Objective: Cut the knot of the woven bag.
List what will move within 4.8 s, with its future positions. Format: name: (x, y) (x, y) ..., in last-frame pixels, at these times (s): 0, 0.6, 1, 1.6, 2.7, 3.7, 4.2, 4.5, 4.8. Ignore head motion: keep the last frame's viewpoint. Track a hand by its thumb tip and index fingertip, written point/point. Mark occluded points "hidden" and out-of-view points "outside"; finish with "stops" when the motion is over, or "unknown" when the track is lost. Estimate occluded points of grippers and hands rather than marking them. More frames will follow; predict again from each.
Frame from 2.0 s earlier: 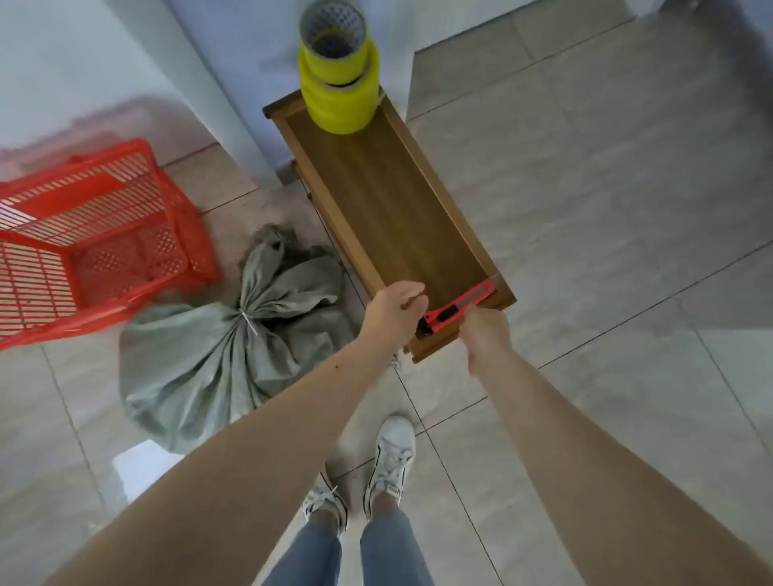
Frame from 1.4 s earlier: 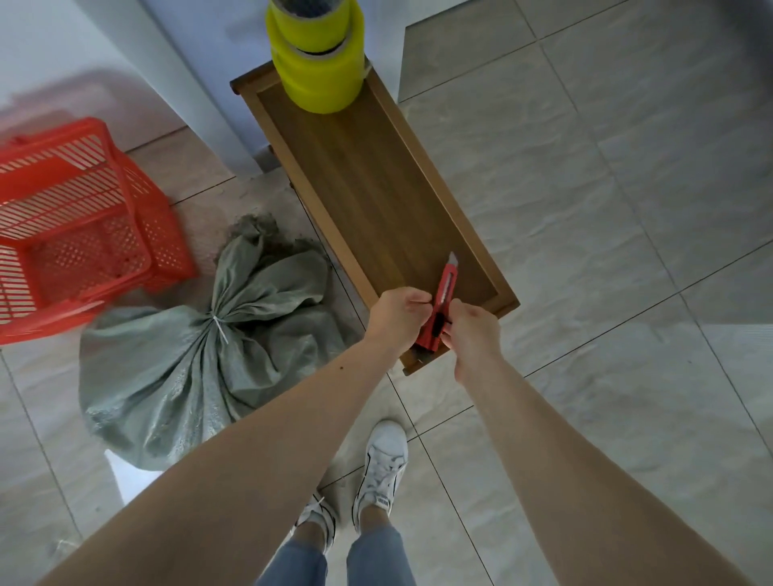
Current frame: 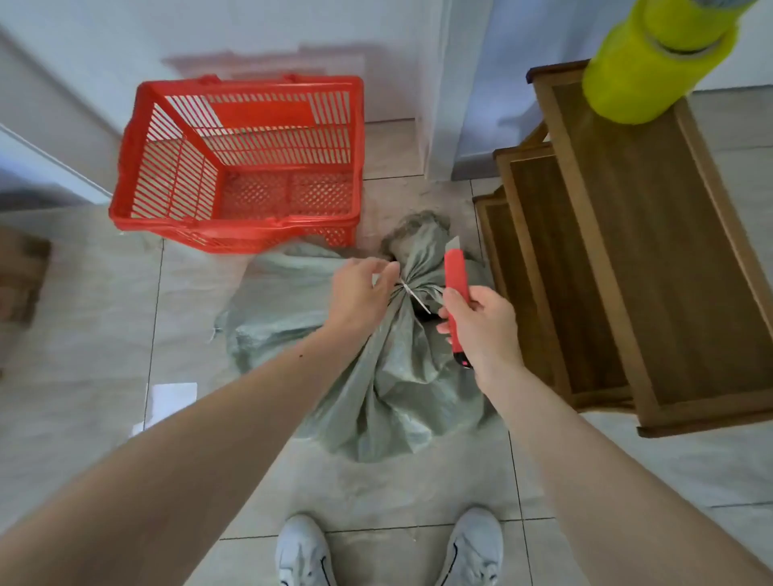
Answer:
red utility knife: (458, 302) (449, 280) (427, 289) (387, 323) (388, 314) (392, 305) stops
gray-green woven bag: (368, 356) (380, 352) (383, 357) (364, 361) (365, 368) (371, 365) (371, 369) stops
left hand: (393, 262)/(393, 281) (426, 282)/(419, 241) (380, 270)/(404, 262) (363, 314)/(357, 256) (367, 327)/(366, 266) (362, 287)/(362, 274) stops
right hand: (449, 289)/(444, 295) (442, 271)/(439, 276) (421, 276)/(416, 281) (378, 323)/(388, 334) (384, 314)/(392, 319) (387, 304)/(398, 301) stops

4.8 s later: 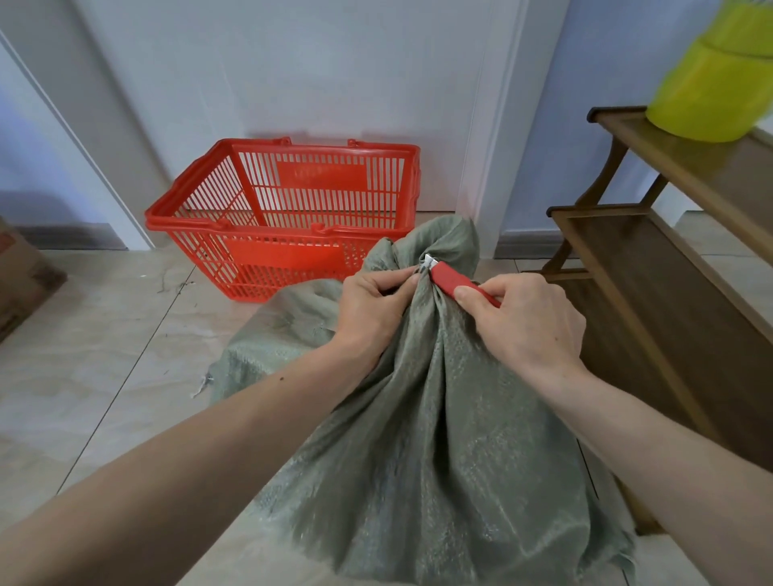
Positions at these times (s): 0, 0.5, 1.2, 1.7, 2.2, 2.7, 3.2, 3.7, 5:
red utility knife: (461, 286) (468, 244) (457, 308) (451, 298) (449, 299) (450, 292) (530, 234) (451, 253) (498, 125)
gray-green woven bag: (417, 417) (418, 417) (416, 416) (413, 417) (413, 420) (418, 420) (403, 432) (417, 427) (418, 377)
left hand: (421, 276)/(424, 270) (407, 289)/(412, 283) (404, 283)/(409, 268) (408, 287)/(412, 275) (406, 290)/(411, 281) (413, 288)/(417, 280) (380, 316)/(378, 312) (407, 292)/(394, 287) (310, 118)/(327, 228)
right hand: (456, 283)/(467, 303) (470, 242)/(480, 281) (448, 303)/(475, 336) (441, 291)/(455, 312) (448, 290)/(458, 319) (454, 282)/(460, 311) (516, 220)/(526, 270) (443, 248)/(457, 296) (441, 168)/(470, 126)

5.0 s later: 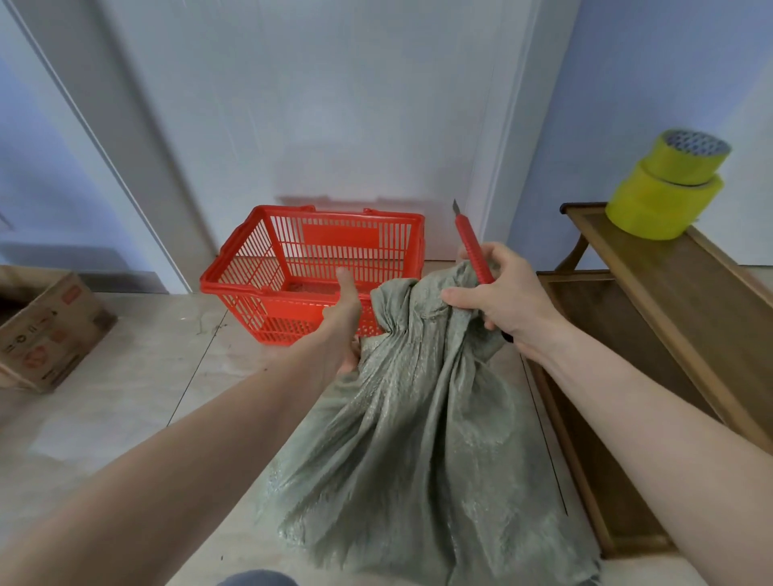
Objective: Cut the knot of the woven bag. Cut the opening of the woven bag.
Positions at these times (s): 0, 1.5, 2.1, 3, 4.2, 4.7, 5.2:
red utility knife: (478, 263) (472, 294) (475, 280) (494, 293) (516, 252) (485, 279) (517, 243)
gray-green woven bag: (423, 435) (410, 447) (412, 438) (421, 443) (422, 451) (420, 459) (416, 449)
left hand: (349, 250)/(354, 308) (382, 278)/(390, 302) (405, 293)/(410, 289) (395, 284)/(417, 286) (323, 285)/(386, 284) (381, 293)/(401, 301) (396, 317)/(374, 246)
right hand: (439, 292)/(460, 258) (435, 330)/(443, 300) (431, 290)/(451, 306) (451, 287)/(460, 295) (474, 255)/(484, 276) (454, 291)/(485, 314) (454, 265)/(487, 249)

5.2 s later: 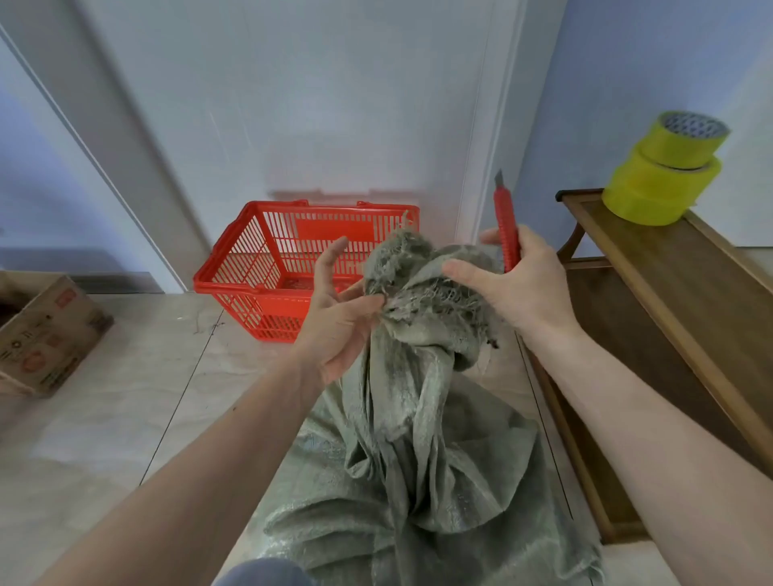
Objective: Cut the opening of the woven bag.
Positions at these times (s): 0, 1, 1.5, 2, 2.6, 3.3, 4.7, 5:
red utility knife: (508, 236) (516, 177) outside (500, 23) (493, 247) (496, 269) (518, 263) (513, 263)
gray-green woven bag: (411, 447) (410, 413) (415, 345) (419, 335) (417, 403) (415, 422) (431, 420) (429, 420)
left hand: (388, 315)/(364, 243) (384, 224)/(342, 193) (390, 144)/(365, 107) (375, 123)/(347, 140) (380, 258)/(406, 265) (378, 237)/(391, 262) (414, 247)/(427, 243) (414, 228)/(414, 249)
right hand: (445, 261)/(479, 243) (471, 214)/(492, 215) (480, 18)/(518, 13) (448, 115)/(489, 92) (457, 240)/(463, 261) (436, 282)/(452, 262) (477, 227)/(486, 238) (471, 235)/(508, 250)

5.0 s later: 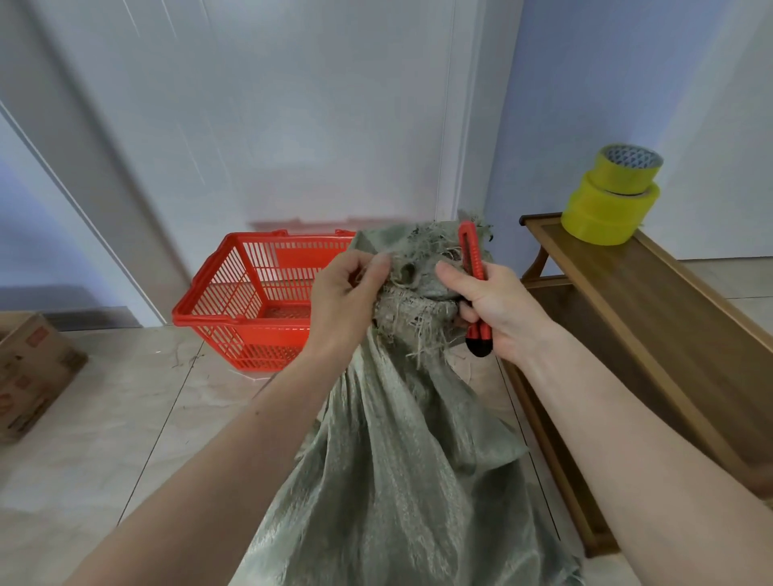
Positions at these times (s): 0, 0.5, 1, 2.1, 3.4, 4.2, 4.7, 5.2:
red utility knife: (475, 288) (482, 299) (489, 296) (445, 281) (482, 287) (471, 330) (468, 306) (467, 310)
gray-green woven bag: (405, 441) (406, 447) (402, 445) (401, 454) (394, 457) (401, 461) stops
left hand: (383, 259)/(384, 278) (391, 281)/(388, 257) (346, 273)/(363, 272) (380, 292)/(380, 282) (394, 328)/(403, 297) (411, 306)/(411, 295) (429, 322)/(424, 283) (425, 309)/(425, 309)
right hand: (436, 263)/(469, 276) (445, 275)/(458, 281) (463, 265)/(475, 290) (395, 307)/(428, 299) (449, 309)/(459, 317) (451, 334)/(482, 333) (448, 304)/(482, 307) (450, 307)/(476, 310)

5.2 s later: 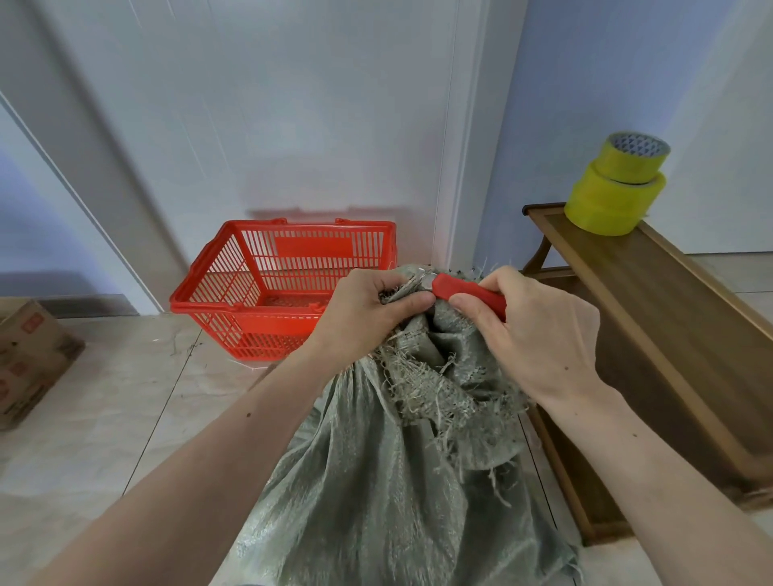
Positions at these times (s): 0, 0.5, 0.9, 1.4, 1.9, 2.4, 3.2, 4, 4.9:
red utility knife: (471, 295) (610, 203) (437, 297) (486, 301) (452, 281) (429, 299) (521, 332) (483, 320) (468, 324)
gray-green woven bag: (405, 447) (397, 452) (395, 455) (387, 453) (386, 449) (377, 447) (413, 448) (415, 440) (401, 434)
left hand: (427, 294)/(427, 295) (387, 364)/(364, 378) (404, 330)/(411, 311) (315, 297)/(318, 298) (322, 301)/(328, 278) (339, 289)/(290, 251) (424, 336)/(396, 352) (471, 351)/(437, 337) (411, 342)/(409, 333)
right hand: (454, 291)/(480, 296) (562, 202)/(580, 226) (400, 322)/(432, 328) (457, 333)/(476, 338) (419, 291)/(428, 302) (370, 333)/(421, 322) (481, 354)/(505, 341) (451, 306)/(434, 314) (421, 296)/(437, 317)

